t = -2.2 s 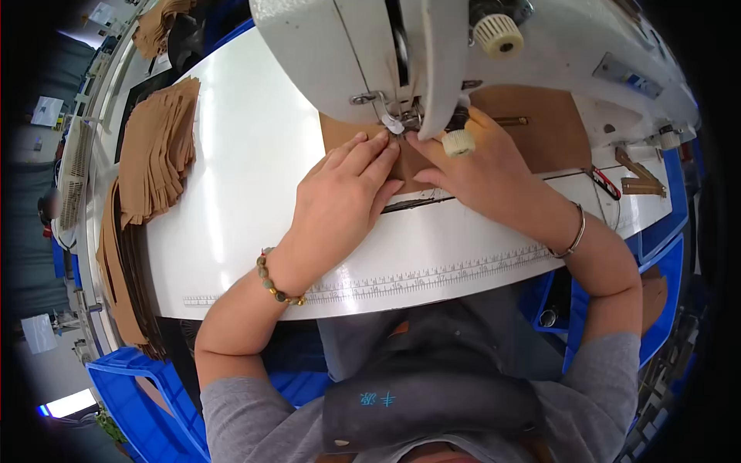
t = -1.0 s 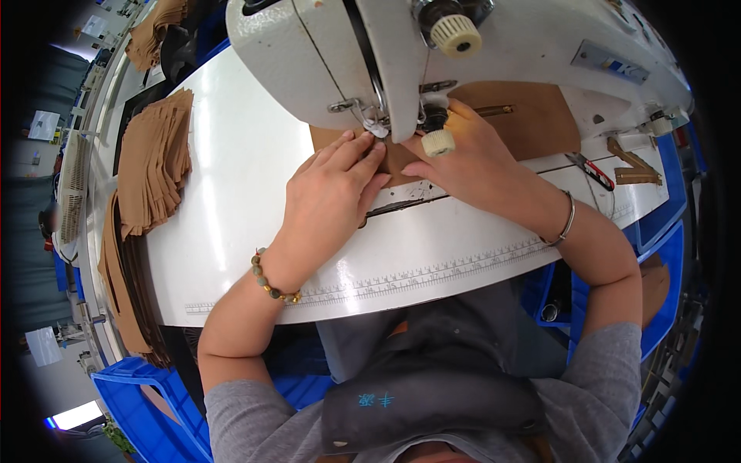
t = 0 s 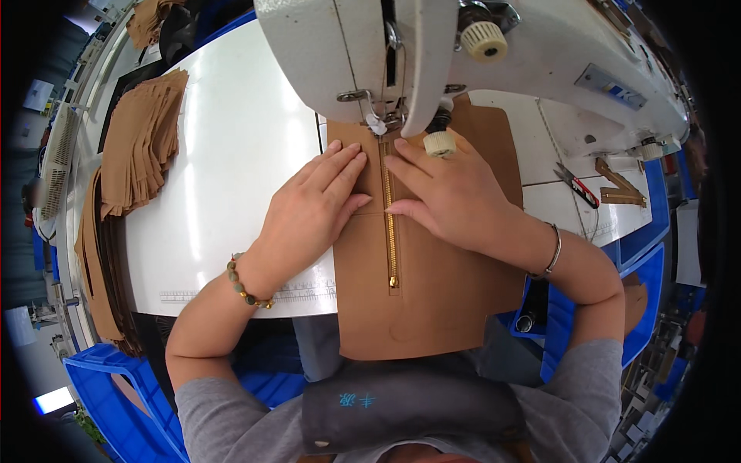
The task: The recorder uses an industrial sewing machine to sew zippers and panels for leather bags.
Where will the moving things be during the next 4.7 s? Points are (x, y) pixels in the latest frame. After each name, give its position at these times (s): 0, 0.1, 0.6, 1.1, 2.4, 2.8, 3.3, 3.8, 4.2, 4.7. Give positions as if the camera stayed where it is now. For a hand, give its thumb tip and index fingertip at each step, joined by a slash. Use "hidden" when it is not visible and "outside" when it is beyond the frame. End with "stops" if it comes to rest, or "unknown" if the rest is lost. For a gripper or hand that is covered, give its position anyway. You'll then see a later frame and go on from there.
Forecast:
brown leather panel with gold zipper: (423, 226) (423, 226) (428, 227) (429, 227) (431, 225) (431, 226) (425, 215) (440, 214) (460, 196) (459, 197)
left hand: (359, 199)/(361, 156) (362, 198)/(364, 157) (380, 212)/(370, 160) (379, 215)/(372, 159) (382, 214)/(375, 154) (307, 230)/(302, 210) (377, 293)/(384, 280) (403, 304)/(399, 278) (409, 296)/(400, 283) (405, 302)/(398, 293)
right hand: (397, 212)/(392, 162) (394, 209)/(395, 156) (398, 209)/(396, 157) (403, 213)/(393, 139) (410, 322)/(400, 265) (429, 328)/(401, 297) unknown

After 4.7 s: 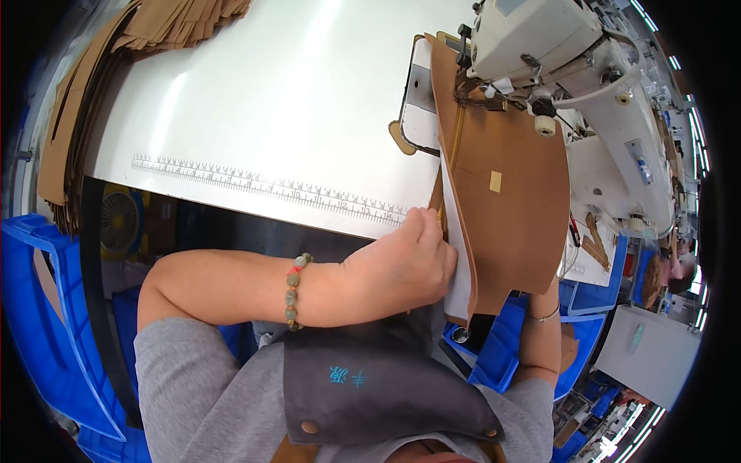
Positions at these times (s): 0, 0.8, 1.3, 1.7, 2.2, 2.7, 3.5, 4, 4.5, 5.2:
brown leather panel with gold zipper: (496, 182) (461, 197) (460, 191) (462, 189) (458, 185) (464, 178) (470, 157) (469, 147) stops
left hand: (418, 255)/(418, 243) (392, 281)/(421, 253) (379, 189)/(401, 166) (403, 226)/(427, 174) (402, 230)/(440, 152) (415, 215)/(439, 140) (424, 180)/(445, 120) (432, 167)/(443, 109) (411, 202)/(433, 149) (418, 203)/(436, 149)
right hand: (516, 214)/(521, 194) (430, 266)/(433, 230) (409, 279)/(426, 236) (426, 264)/(434, 222) (431, 236)/(450, 169) (434, 223)/(455, 156) (440, 185)/(457, 136) (443, 170)/(460, 129) (445, 194)/(458, 158) (443, 198)/(454, 155)

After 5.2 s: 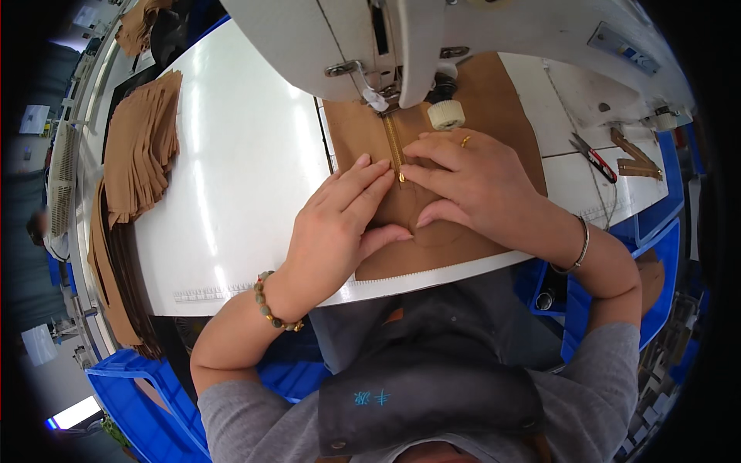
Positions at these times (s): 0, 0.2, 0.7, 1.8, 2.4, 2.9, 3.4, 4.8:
brown leather panel with gold zipper: (431, 146) (430, 146) (427, 133) (424, 107) (421, 111) (423, 111) (423, 113) (454, 159)
left hand: (402, 237)/(391, 176) (404, 238)/(390, 178) (400, 216)/(387, 156) (396, 187)/(382, 132) (396, 187)/(382, 131) (394, 178)/(379, 124) (393, 179)/(378, 126) (393, 194)/(372, 130)
right hand: (425, 219)/(411, 172) (426, 224)/(411, 173) (426, 209)/(408, 154) (423, 162)/(407, 130) (415, 183)/(406, 127) (413, 176)/(402, 121) (412, 176)/(403, 123) (430, 164)/(422, 128)

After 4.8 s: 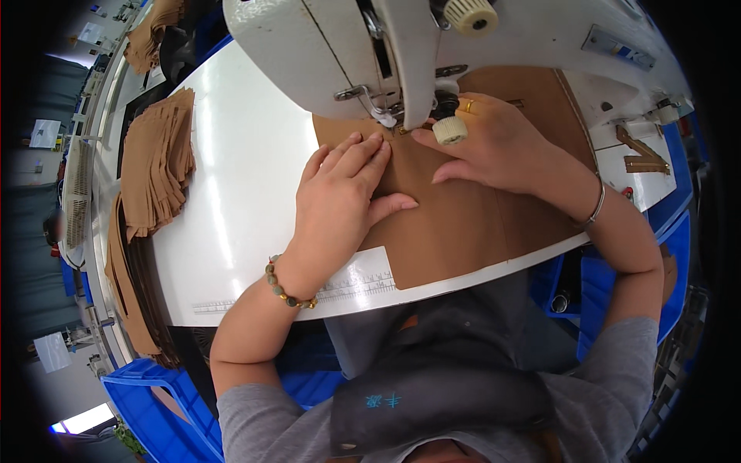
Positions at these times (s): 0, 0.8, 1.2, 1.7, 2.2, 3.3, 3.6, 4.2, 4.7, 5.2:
brown leather panel with gold zipper: (463, 168) (463, 168) (462, 165) (461, 161) (461, 154) (465, 132) (470, 130) (459, 128) (459, 142) (468, 245)
red and black thread snips: (626, 194) (626, 194) (626, 194) (626, 194) (626, 194) (626, 194) (626, 194) (626, 194) (646, 179) (479, 170)
left hand: (405, 205)/(383, 143) (406, 203)/(381, 145) (405, 199)/(378, 144) (403, 193)/(376, 141) (404, 191)/(377, 138) (387, 172)/(383, 133) (381, 178)/(389, 133) (407, 238)/(398, 166) (393, 218)/(412, 179) (411, 317)/(431, 289)
right hand: (440, 174)/(431, 139) (424, 184)/(422, 138) (421, 184)/(409, 128) (419, 181)/(412, 124) (443, 82)/(459, 75) (324, 235)/(355, 104) (272, 240)/(307, 122) (545, 218)/(543, 188) (648, 184)/(646, 168) (493, 175)/(490, 156)

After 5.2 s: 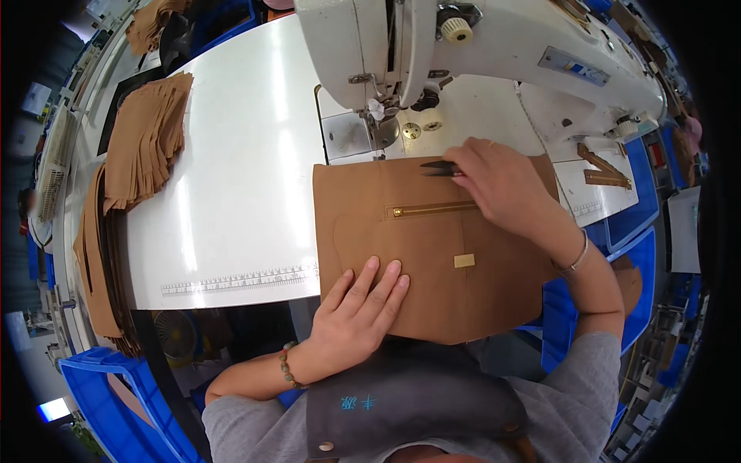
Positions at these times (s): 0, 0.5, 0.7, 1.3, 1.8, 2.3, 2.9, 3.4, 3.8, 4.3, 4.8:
brown leather panel with gold zipper: (434, 243) (436, 242) (433, 244) (406, 252) (621, 237) (627, 281) stops
red and black thread snips: (449, 169) (408, 148) (427, 143) (574, 171) stops
brown zipper strip with gold teeth: (606, 178) (606, 178) (606, 178) (606, 178) (606, 178) (606, 178) (630, 185) (476, 216) (399, 197) (400, 201) (395, 202)
left hand: (380, 306)/(401, 278) (383, 306)/(403, 281) (377, 309)/(397, 286) (332, 306)/(350, 291) (311, 279)/(299, 254) (312, 280)/(303, 253) (322, 284)/(319, 259) (344, 132)/(344, 114) (353, 125)/(357, 121) (358, 142)/(352, 127) (342, 141)/(352, 124)
right hand: (461, 176)/(459, 159) (425, 152)/(414, 145) (450, 152)/(439, 141) (433, 211)/(455, 185) (649, 296)/(640, 303) (616, 230)/(617, 223) (643, 176)/(644, 162) (480, 205)/(470, 194) (420, 164)/(409, 156) (416, 172)/(399, 162) (409, 175)/(403, 166)

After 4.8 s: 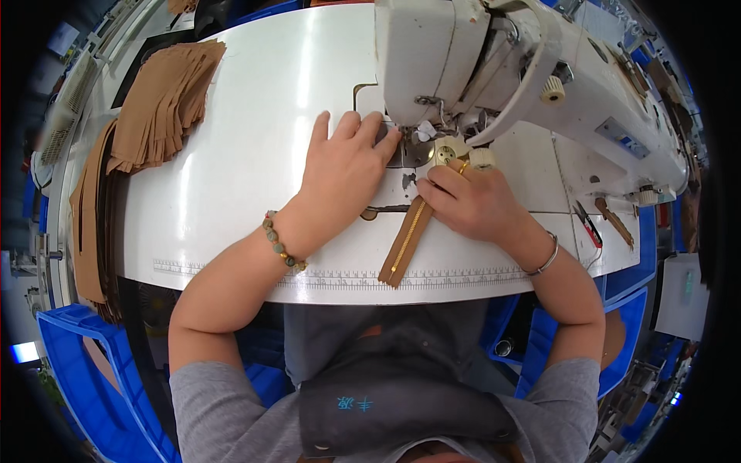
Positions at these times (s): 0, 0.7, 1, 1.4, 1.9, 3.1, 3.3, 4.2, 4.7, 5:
brown zipper strip with gold teeth: (417, 225) (413, 223) (413, 227) (409, 227) (410, 224) (453, 240) (451, 237) (453, 219) stops
small brown fabric piece: (160, 100) (160, 100) (160, 100) (167, 98) (176, 94) (424, 247) (424, 249) (430, 234) (430, 228) (432, 235)
left hand: (373, 148)/(386, 133) (380, 158)/(395, 137) (372, 139)/(384, 123) (172, 100)/(174, 92) (153, 100)/(161, 85) (380, 211)/(401, 176) (382, 214)/(405, 172) (392, 194)/(405, 152) (389, 211)/(408, 174) (409, 216)/(407, 158)
right hand: (433, 198)/(431, 189) (427, 199)/(420, 186) (431, 199)/(423, 184) (437, 203)/(430, 187) (437, 204)/(426, 185) (436, 200)/(422, 185) (435, 201)/(428, 186) (436, 173)/(418, 152) (436, 180)/(416, 160) (435, 187)/(417, 169)

